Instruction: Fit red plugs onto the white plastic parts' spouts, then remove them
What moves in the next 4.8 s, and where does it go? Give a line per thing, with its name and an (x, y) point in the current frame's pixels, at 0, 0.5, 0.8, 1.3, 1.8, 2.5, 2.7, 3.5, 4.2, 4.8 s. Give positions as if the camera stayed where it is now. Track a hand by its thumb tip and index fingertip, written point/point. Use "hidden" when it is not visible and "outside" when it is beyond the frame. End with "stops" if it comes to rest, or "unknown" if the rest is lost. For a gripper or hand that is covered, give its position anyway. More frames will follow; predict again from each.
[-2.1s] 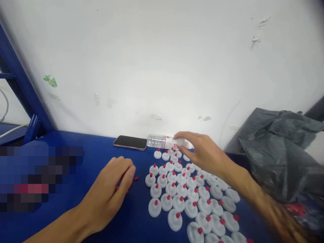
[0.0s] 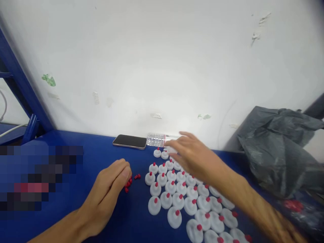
white plastic spouted cap: (171, 150) (180, 152) (180, 153) hidden hidden hidden hidden hidden hidden hidden
white plastic spouted cap: hidden hidden (174, 157) (174, 156) (164, 166) (149, 180) hidden hidden hidden hidden
white plastic spouted cap: hidden hidden hidden hidden hidden hidden hidden hidden (174, 146) (148, 184)
small red plug: hidden hidden hidden (171, 151) (156, 165) (140, 179) hidden hidden hidden hidden
left hand: (129, 169)/(126, 188) (140, 175)/(146, 177) (140, 176)/(145, 177) (137, 171)/(142, 176) (141, 178)/(145, 176) (138, 182)/(144, 191) (131, 178)/(134, 189) (139, 175)/(144, 177) (135, 168)/(142, 171) (136, 177)/(137, 192)
right hand: (170, 155)/(162, 152) (178, 150)/(181, 149) (176, 151)/(179, 150) (174, 154)/(173, 155) (158, 170)/(146, 162) (141, 189)/(139, 180) (161, 165)/(154, 168) (173, 153)/(174, 156) (170, 148)/(169, 146) (142, 188)/(140, 186)

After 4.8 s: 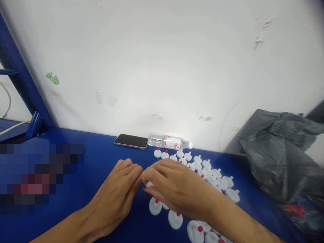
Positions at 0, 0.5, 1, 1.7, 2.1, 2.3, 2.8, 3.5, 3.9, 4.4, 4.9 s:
white plastic spouted cap: (157, 153) (157, 153) (157, 153) (157, 153) (157, 153) (157, 153) (157, 153) (157, 153) (157, 154) (164, 156) (148, 183)
white plastic spouted cap: (165, 155) (165, 155) (165, 155) (165, 155) (165, 156) (170, 153) (149, 183) (165, 157) (164, 157) stops
white plastic spouted cap: (150, 184) (151, 163) (180, 152) hidden hidden hidden hidden hidden hidden hidden hidden
left hand: (139, 177)/(139, 191) (130, 162)/(125, 183) (143, 174)/(144, 179) (137, 171)/(142, 170) (135, 166)/(141, 168) (137, 168)/(140, 171) (142, 178)/(140, 192) (138, 167)/(141, 169) (135, 167)/(139, 171) (133, 163)/(138, 166) (139, 176)/(141, 189)
right hand: (144, 188)/(142, 185) (156, 168)/(149, 177) (179, 145)/(174, 145) (174, 152)/(169, 151) (167, 159)/(161, 157) (166, 157)/(161, 152) (147, 188)/(135, 187) (166, 159)/(161, 159) (163, 162)/(154, 156) (157, 160)/(155, 155) (139, 191)/(137, 185)

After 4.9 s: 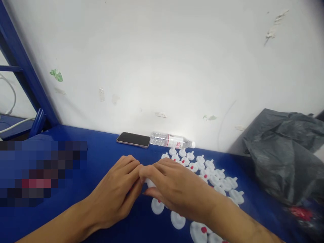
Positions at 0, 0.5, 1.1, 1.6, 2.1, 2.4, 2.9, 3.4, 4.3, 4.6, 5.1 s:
white plastic spouted cap: (150, 182) (164, 159) (157, 157) stops
white plastic spouted cap: (157, 168) (157, 168) (157, 168) (157, 168) (157, 168) (156, 167) (162, 158) (162, 160) (170, 149) (161, 153) (146, 162)
small red plug: (158, 163) (158, 163) hidden hidden hidden hidden hidden (154, 154) hidden hidden hidden
left hand: (141, 175)/(144, 188) (127, 155)/(118, 178) (131, 162)/(134, 167) (130, 164)/(132, 170) (131, 164)/(132, 171) (132, 162)/(133, 170) (134, 157)/(136, 152) (121, 166)/(132, 173) (132, 166)/(124, 186) (131, 160)/(131, 168) (129, 164)/(131, 170)
right hand: (142, 190)/(140, 184) (165, 154)/(164, 157) (162, 164)/(154, 156) (159, 166)/(156, 168) unknown

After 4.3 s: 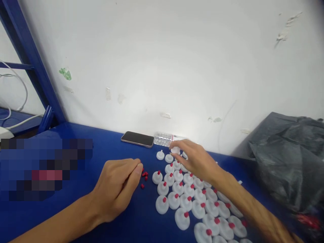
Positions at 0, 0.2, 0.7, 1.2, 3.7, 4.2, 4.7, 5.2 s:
white plastic spouted cap: (175, 150) (166, 153) (152, 161) stops
white plastic spouted cap: (170, 169) (170, 169) (170, 169) (165, 161) hidden (160, 167) stops
white plastic spouted cap: hidden hidden hidden hidden (158, 174) (175, 163) (173, 167) (173, 167)
white plastic spouted cap: hidden hidden hidden hidden hidden hidden (185, 167) (174, 157)
left hand: (139, 164)/(130, 183) (136, 159)/(136, 166) (134, 163)/(136, 168) (142, 162)/(145, 165) (142, 174)/(148, 186) (135, 160)/(135, 168) (132, 163)/(133, 170) (145, 167)/(147, 172)
right hand: (173, 154)/(166, 151) (168, 160)/(161, 156) (170, 165)/(168, 162) (166, 166)/(163, 162) (161, 175)/(150, 170) (173, 160)/(174, 159) (186, 162)/(186, 162) (177, 159)/(180, 160)

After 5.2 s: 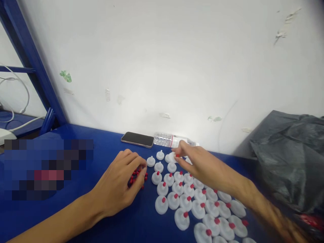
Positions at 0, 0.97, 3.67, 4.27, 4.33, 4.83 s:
white plastic spouted cap: hidden hidden (192, 141) (196, 168) (194, 168) hidden
left hand: (144, 168)/(146, 172) (132, 161)/(125, 183) (132, 165)/(127, 187) (139, 158)/(141, 165) (138, 157)/(141, 163) (136, 157)/(140, 159)
right hand: (176, 159)/(178, 160) (174, 155)/(169, 156) (189, 145)/(181, 135) (199, 164)/(196, 168) (198, 165)/(195, 168) (204, 172)/(199, 178)

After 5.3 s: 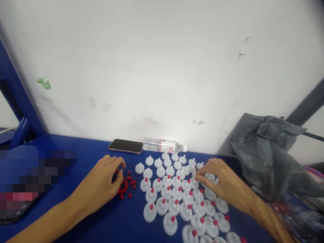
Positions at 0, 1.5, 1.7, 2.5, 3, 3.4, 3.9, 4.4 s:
white plastic spouted cap: hidden hidden (208, 164) (196, 181) hidden hidden hidden hidden
white plastic spouted cap: hidden hidden hidden hidden hidden (194, 180) (168, 239) (206, 174)

